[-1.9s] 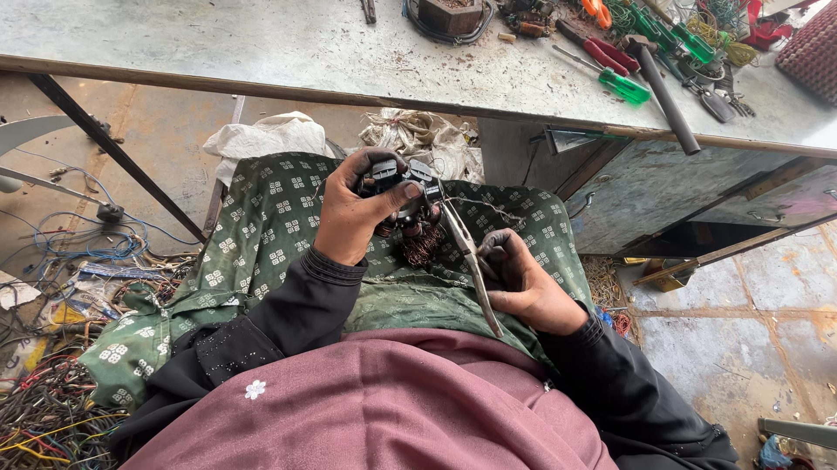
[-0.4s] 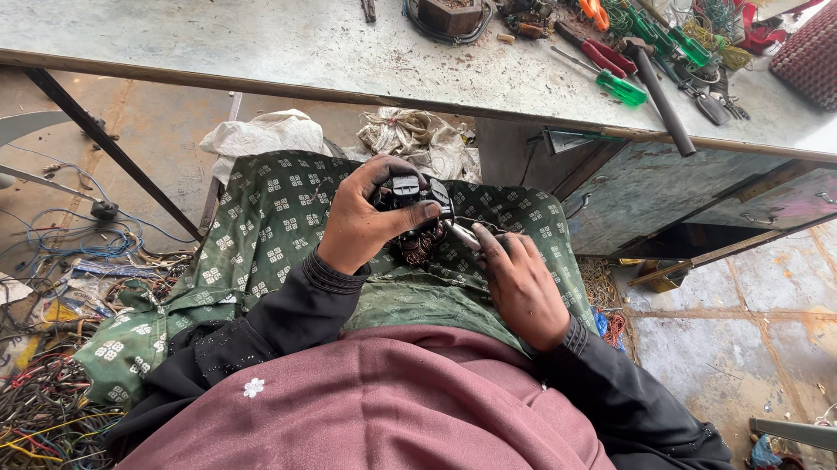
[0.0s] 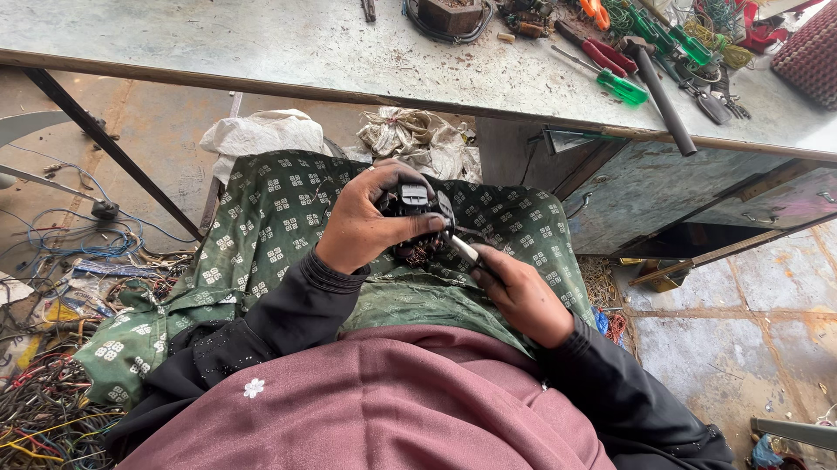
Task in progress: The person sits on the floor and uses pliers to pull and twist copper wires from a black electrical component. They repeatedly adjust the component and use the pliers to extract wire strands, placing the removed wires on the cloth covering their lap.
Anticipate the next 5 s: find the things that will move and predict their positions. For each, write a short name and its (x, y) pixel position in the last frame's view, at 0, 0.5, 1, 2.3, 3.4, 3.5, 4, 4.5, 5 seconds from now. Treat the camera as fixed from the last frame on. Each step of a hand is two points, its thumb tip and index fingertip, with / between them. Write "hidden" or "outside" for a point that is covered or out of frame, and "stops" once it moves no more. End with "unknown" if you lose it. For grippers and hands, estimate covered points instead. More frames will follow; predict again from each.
black stator with copper coils: (415, 209) (396, 196) (325, 157) (365, 178) (366, 176) (367, 173) (358, 172) (382, 186) (385, 188)
metal pliers with gray handles: (468, 253) (462, 269) (659, 226) (543, 75) stops
left hand: (440, 226)/(428, 190) (363, 161)/(385, 160) (335, 132)/(311, 123) (387, 179)/(371, 155) (378, 162)/(363, 142) (380, 159)/(363, 140) (363, 151)/(350, 142) (383, 172)/(376, 150) (381, 160)/(373, 152)
right hand: (477, 275)/(470, 246) (474, 283)/(451, 284) (647, 241)/(621, 225) (440, 193)/(438, 180) (470, 184)/(494, 129) (453, 186)/(463, 147) (431, 224)/(417, 204) (464, 186)/(446, 158) (435, 209)/(428, 177)

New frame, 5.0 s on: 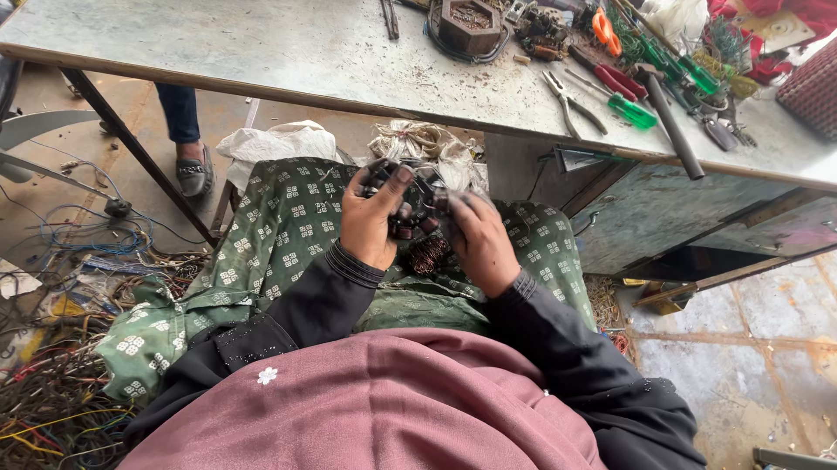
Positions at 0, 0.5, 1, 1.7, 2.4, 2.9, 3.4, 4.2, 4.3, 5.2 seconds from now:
black stator with copper coils: (405, 200) (407, 195) (401, 192) (414, 202) (393, 191) (416, 200) (404, 198) (401, 193) (405, 193) (374, 185)
left hand: (403, 173)/(394, 165) (410, 181)/(401, 164) (402, 171)/(391, 160) (432, 205)/(418, 183) (402, 176)/(386, 163) (428, 202)/(417, 181) (396, 175)/(389, 166) (406, 188)/(395, 164) (411, 183)/(398, 160) (383, 171)/(371, 157)
right hand: (451, 222)/(446, 190) (504, 193)/(490, 178) (449, 218)/(446, 174) (489, 186)/(477, 176) (436, 236)/(429, 216) (503, 195)/(501, 183) (462, 219)/(452, 173) (518, 187)/(506, 175) (516, 194)/(503, 169) (446, 235)/(442, 219)

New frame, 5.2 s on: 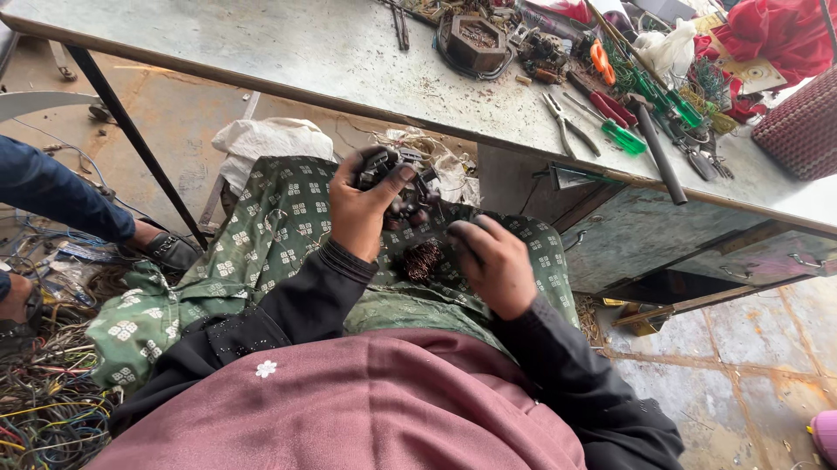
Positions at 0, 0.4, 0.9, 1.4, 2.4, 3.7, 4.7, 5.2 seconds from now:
black stator with copper coils: (395, 187) (423, 201) (424, 202) (420, 199) (430, 206) (430, 199) (438, 202) (388, 171)
left hand: (407, 174)/(394, 160) (426, 191)/(424, 173) (425, 183)/(417, 169) (433, 194)/(421, 170) (439, 196)/(422, 175) (433, 187)/(428, 167) (450, 205)/(443, 178) (417, 182)/(390, 158)
right hand: (458, 243)/(456, 228) (481, 215)/(478, 204) (466, 227)/(460, 197) (510, 222)/(510, 209) (458, 246)/(459, 225) (485, 234)/(473, 213) (500, 211)/(495, 197) (515, 215)/(502, 198)

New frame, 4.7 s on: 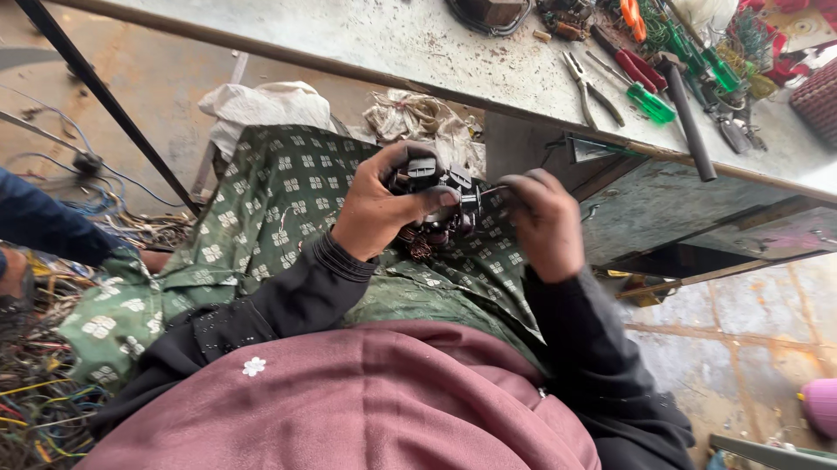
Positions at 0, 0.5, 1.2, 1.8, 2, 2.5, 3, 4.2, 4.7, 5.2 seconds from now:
black stator with copper coils: (435, 198) (383, 163) (345, 142) (379, 107) (377, 47) (343, 50) hidden hidden hidden (434, 34)
bundle of copper wire: (417, 244) (417, 244) (417, 244) (417, 244) (417, 244) (417, 244) (417, 244) (417, 244) (417, 244) (453, 235)
left hand: (449, 202)/(441, 170) (412, 174)/(382, 147) (347, 121)/(325, 109) (417, 83)/(404, 63) (420, 4)/(413, 9) (379, 21)/outside (472, 105)/(472, 90) unknown
right hand: (508, 201)/(502, 185) (525, 204)/(509, 186) (642, 245)/(660, 206) (541, 300)/(531, 264) (487, 300)/(469, 278) (454, 287)/(439, 269) (467, 287)/(452, 266) (464, 266)/(449, 246) (460, 268)/(449, 251) (442, 259)/(438, 240)

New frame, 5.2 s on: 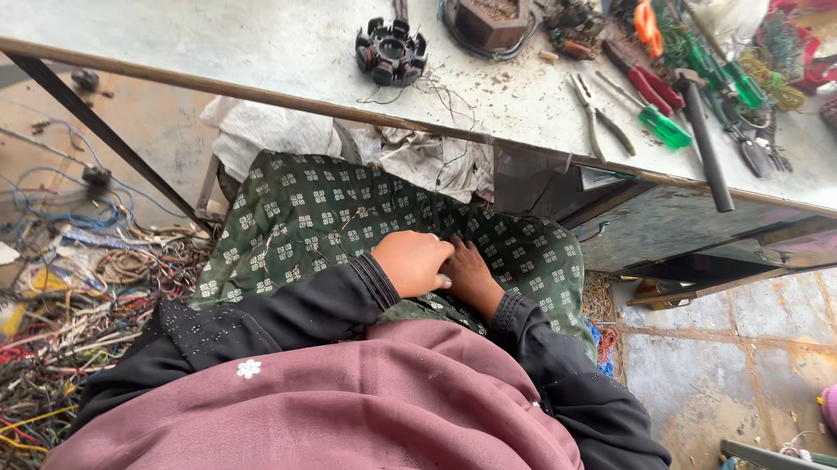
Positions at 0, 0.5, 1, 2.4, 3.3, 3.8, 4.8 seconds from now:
bundle of copper wire: (447, 267) (476, 259) (477, 323) (372, 294) (424, 300) (431, 331) (415, 274)
left hand: (441, 285)/(433, 264) (452, 292)/(467, 256) (466, 352)/(463, 264) (377, 349)/(361, 248) (410, 332)/(394, 260) (427, 350)/(418, 265) (397, 348)/(393, 260)
right hand: (431, 277)/(427, 257) (468, 279)/(480, 257) (579, 368)/(530, 275) (424, 297)/(412, 277) (450, 349)/(487, 268) (448, 375)/(461, 336) (456, 288)/(439, 261)

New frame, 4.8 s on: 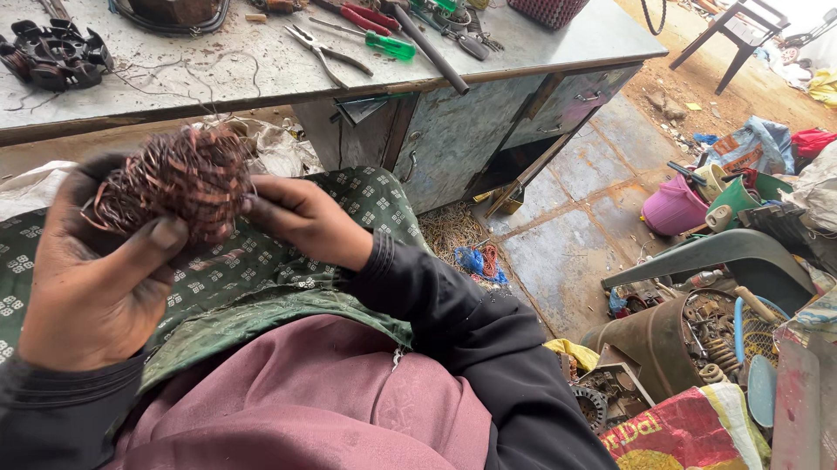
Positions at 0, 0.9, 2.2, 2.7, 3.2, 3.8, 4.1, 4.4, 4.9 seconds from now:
bundle of copper wire: (177, 185) (212, 204) (114, 182) (19, 173) outside (142, 196) (222, 247) (225, 200) (180, 175)
left hand: (164, 227)/(131, 166) (209, 255)/(197, 183) (193, 214)/(55, 146) (97, 211)/outside (37, 140)/outside (182, 236)/(147, 171) (227, 297)/(230, 206) (216, 247)/(190, 163) (173, 225)/(127, 138)
right hand: (248, 206)/(226, 196) (263, 234)/(245, 189) (241, 256)/(222, 228) (278, 171)/(270, 159) (272, 185)/(229, 150) (295, 157)/(259, 137) (276, 188)/(244, 165) (271, 201)/(247, 186) (253, 219)/(241, 180)

